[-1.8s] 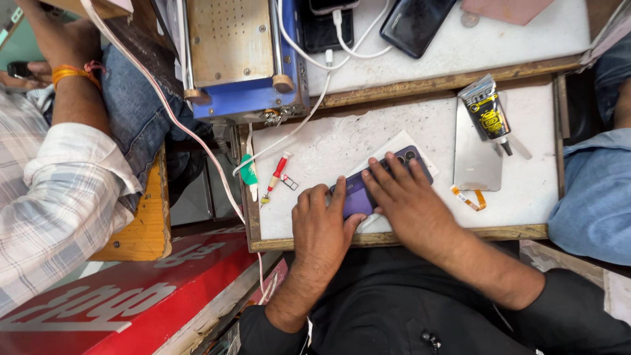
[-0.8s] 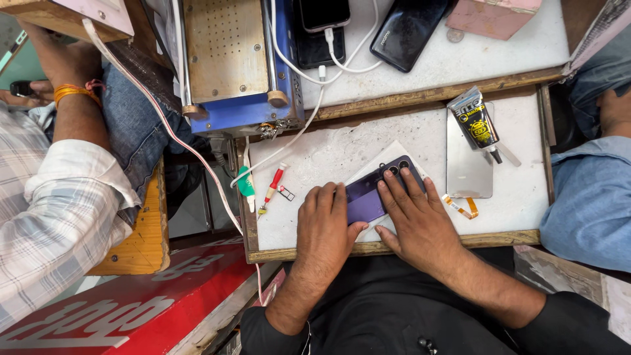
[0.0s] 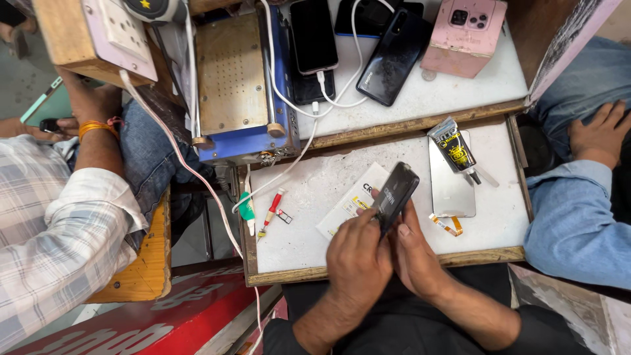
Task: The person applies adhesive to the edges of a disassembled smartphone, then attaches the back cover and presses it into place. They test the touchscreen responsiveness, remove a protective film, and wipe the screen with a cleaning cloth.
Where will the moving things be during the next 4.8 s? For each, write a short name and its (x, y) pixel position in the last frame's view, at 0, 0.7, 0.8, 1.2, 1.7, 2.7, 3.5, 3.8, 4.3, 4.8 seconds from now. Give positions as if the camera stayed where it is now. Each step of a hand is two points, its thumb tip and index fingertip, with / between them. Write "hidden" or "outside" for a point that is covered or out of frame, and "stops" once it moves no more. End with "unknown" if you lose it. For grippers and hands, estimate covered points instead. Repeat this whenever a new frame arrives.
purple smartphone: (392, 199) (392, 208) (390, 208) (388, 212) (393, 211) (390, 209) stops
CROWN printed protective film: (394, 196) (392, 206) (390, 207) (388, 210) (393, 209) (390, 207) stops
left hand: (384, 234)/(378, 218) (383, 257)/(371, 230) (392, 269)/(382, 242) (397, 272)/(388, 244) (375, 235)/(361, 202) (414, 261)/(401, 219) (413, 280)/(405, 244) (395, 268)/(383, 237) (350, 230)/(348, 199) (412, 271)/(407, 238)
right hand: (402, 226)/(393, 188) (422, 193)/(375, 192) (420, 193)/(373, 191) (417, 198)/(372, 196) (426, 199)/(377, 197) (421, 197)/(379, 197) (423, 196)/(375, 191) stops

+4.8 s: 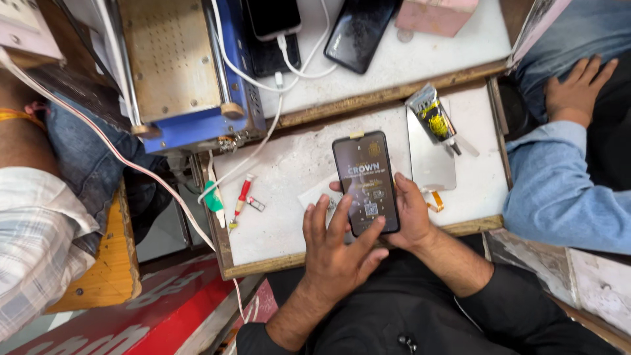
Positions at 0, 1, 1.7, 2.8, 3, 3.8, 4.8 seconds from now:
purple smartphone: (366, 184) (366, 188) (344, 207) (340, 188) (341, 192) (343, 190) (352, 202)
CROWN printed protective film: (366, 183) (366, 187) hidden (340, 188) (341, 192) (343, 189) (352, 202)
orange flex cable: (435, 202) (435, 202) (435, 202) (435, 202) (418, 201) hidden (445, 193)
left hand: (390, 252)/(383, 219) (365, 244)/(359, 221) (345, 206)/(308, 164) (316, 205)/(292, 176) (324, 213)/(293, 177) (329, 219)/(292, 172) (322, 245)/(329, 225)
right hand: (398, 170)/(349, 167) (398, 172)/(349, 175) (363, 210)/(338, 190) (417, 185)/(421, 155) (424, 200)/(416, 162) (378, 215)/(360, 165) (375, 235)/(369, 212)

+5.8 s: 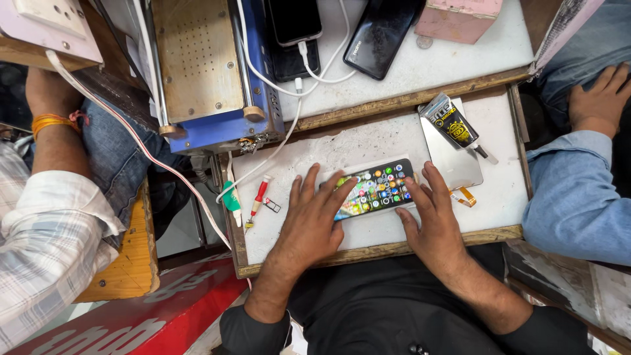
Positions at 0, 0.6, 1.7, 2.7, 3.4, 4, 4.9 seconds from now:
left hand: (337, 224)/(351, 179) (376, 222)/(359, 192) (368, 222)/(360, 209) (385, 223)/(372, 193) (385, 220)/(363, 191) (364, 219)/(338, 193) (343, 219)/(322, 198)
right hand: (398, 211)/(408, 178) (420, 210)/(427, 170) (421, 209)/(422, 174) stops

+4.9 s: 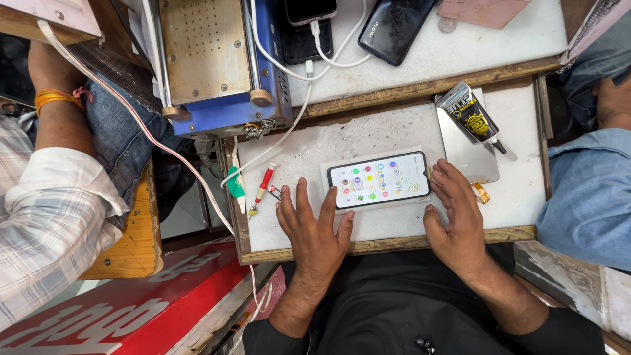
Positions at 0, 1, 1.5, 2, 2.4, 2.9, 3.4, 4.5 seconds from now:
left hand: (352, 213)/(332, 190) (347, 212)/(328, 188) (350, 210)/(330, 187) (395, 209)/(370, 178) (393, 208)/(370, 179) (401, 218)/(384, 188) (406, 226)/(396, 193) (371, 222)/(370, 190)

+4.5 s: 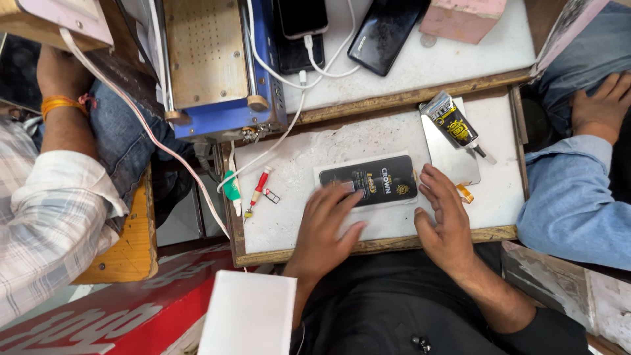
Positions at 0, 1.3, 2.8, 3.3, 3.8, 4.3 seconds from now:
purple smartphone: (368, 182) (368, 182) (368, 182) (368, 182) (368, 182) (392, 175)
CROWN printed protective film: (371, 182) (371, 182) (371, 182) (371, 182) (359, 175) (399, 172)
translucent white sleeve: (248, 316) (366, 54) stops
left hand: (360, 226)/(357, 195) (351, 115)/(359, 79) (441, 167)/(416, 169) (420, 168)/(431, 152) (415, 171)/(425, 170) (373, 182)/(385, 175)
right hand: (422, 211)/(424, 176) (429, 206)/(435, 164) outside (440, 217)/(437, 201) (423, 203)/(435, 150) (418, 202)/(412, 144)

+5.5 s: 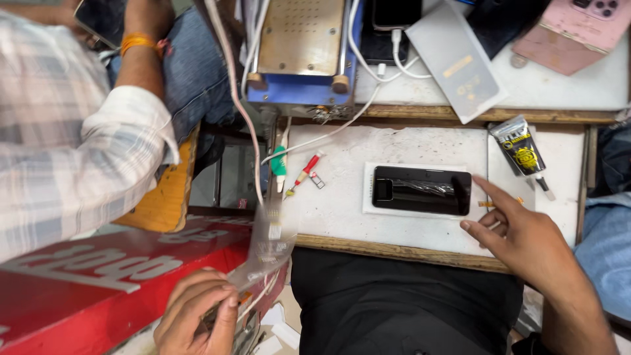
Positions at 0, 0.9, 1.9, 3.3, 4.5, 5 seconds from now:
translucent white sleeve: (456, 61) (442, 63) (325, 271) (314, 245) hidden hidden
black and yellow ESD screen protector: (457, 66) (444, 69) (319, 270) (320, 240) (345, 236) (349, 188)
left hand: (234, 288)/(229, 281) (357, 204)/(354, 195) (287, 258)/(287, 245) (276, 290)/(277, 276) (350, 253)/(345, 242) (359, 195)/(365, 190)
right hand: (463, 228)/(479, 180) (456, 90)/(482, 42) (390, 299)/(385, 293) (369, 214)/(363, 219) (433, 313)/(419, 301) (469, 245)/(483, 203)

